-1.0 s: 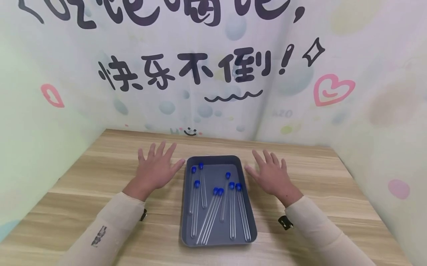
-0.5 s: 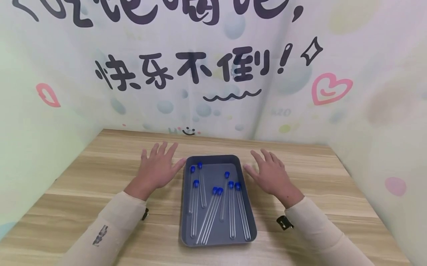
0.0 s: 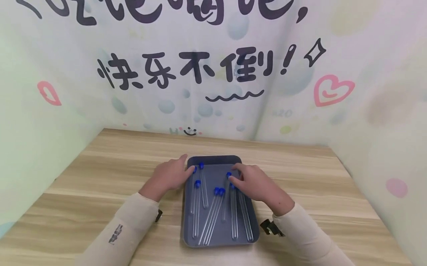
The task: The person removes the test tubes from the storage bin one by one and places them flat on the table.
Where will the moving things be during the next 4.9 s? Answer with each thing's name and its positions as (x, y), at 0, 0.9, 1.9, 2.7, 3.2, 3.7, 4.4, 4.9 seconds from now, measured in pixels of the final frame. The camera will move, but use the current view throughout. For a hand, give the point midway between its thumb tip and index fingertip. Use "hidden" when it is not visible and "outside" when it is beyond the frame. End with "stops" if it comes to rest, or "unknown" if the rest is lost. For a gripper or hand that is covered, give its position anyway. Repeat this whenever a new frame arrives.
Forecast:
right hand: (230, 174) (221, 178) (216, 177) (212, 184) (211, 186) stops

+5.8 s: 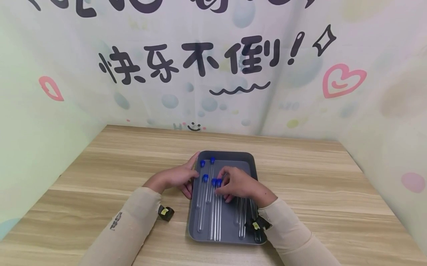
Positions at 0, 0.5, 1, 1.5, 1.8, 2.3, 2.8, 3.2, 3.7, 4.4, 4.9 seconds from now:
clear test tube with blue cap: (219, 211) (218, 208) (222, 200) (236, 189) (250, 186) (260, 180) (268, 178) (269, 180) (268, 185) stops
right hand: (216, 186) (213, 186) (216, 177) (230, 164) (243, 161) (257, 157) (263, 159) (264, 164) (262, 169) stops

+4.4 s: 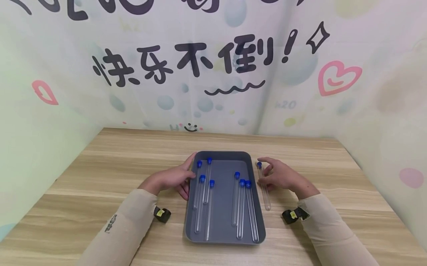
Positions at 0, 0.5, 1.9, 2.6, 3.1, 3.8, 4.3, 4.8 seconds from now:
right hand: (257, 170) (258, 167) (224, 157) (208, 170) (211, 176) (211, 186) stops

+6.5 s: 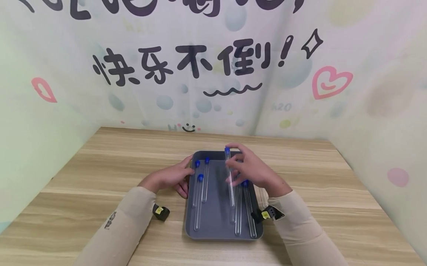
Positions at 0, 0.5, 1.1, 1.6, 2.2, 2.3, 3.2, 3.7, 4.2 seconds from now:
clear test tube with blue cap: (230, 177) (245, 171) (266, 171) (269, 174) (269, 180) (270, 181) (265, 181) stops
right hand: (225, 153) (239, 148) (260, 150) (264, 157) (262, 164) (262, 165) (262, 166) (256, 158) (235, 152)

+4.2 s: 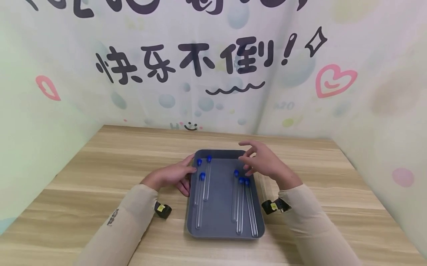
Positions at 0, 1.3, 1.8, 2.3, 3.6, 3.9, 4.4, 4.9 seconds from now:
clear test tube with blue cap: (207, 178) (207, 178) (207, 178) (208, 179) (210, 182) (211, 180) (209, 175) (211, 169)
right hand: (238, 151) (206, 160) (206, 165) (207, 164) (207, 166) (208, 163) (207, 156) (208, 149)

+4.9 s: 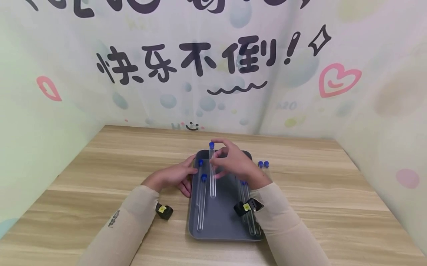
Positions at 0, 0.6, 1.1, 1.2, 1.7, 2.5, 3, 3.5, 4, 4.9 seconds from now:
clear test tube with blue cap: (212, 170) (222, 167) (243, 167) (246, 167) (261, 172) (274, 172) (278, 178) (277, 183) stops
right hand: (209, 150) (219, 147) (239, 146) (243, 147) (257, 152) (270, 154) (272, 160) (270, 166) (270, 167) (268, 158)

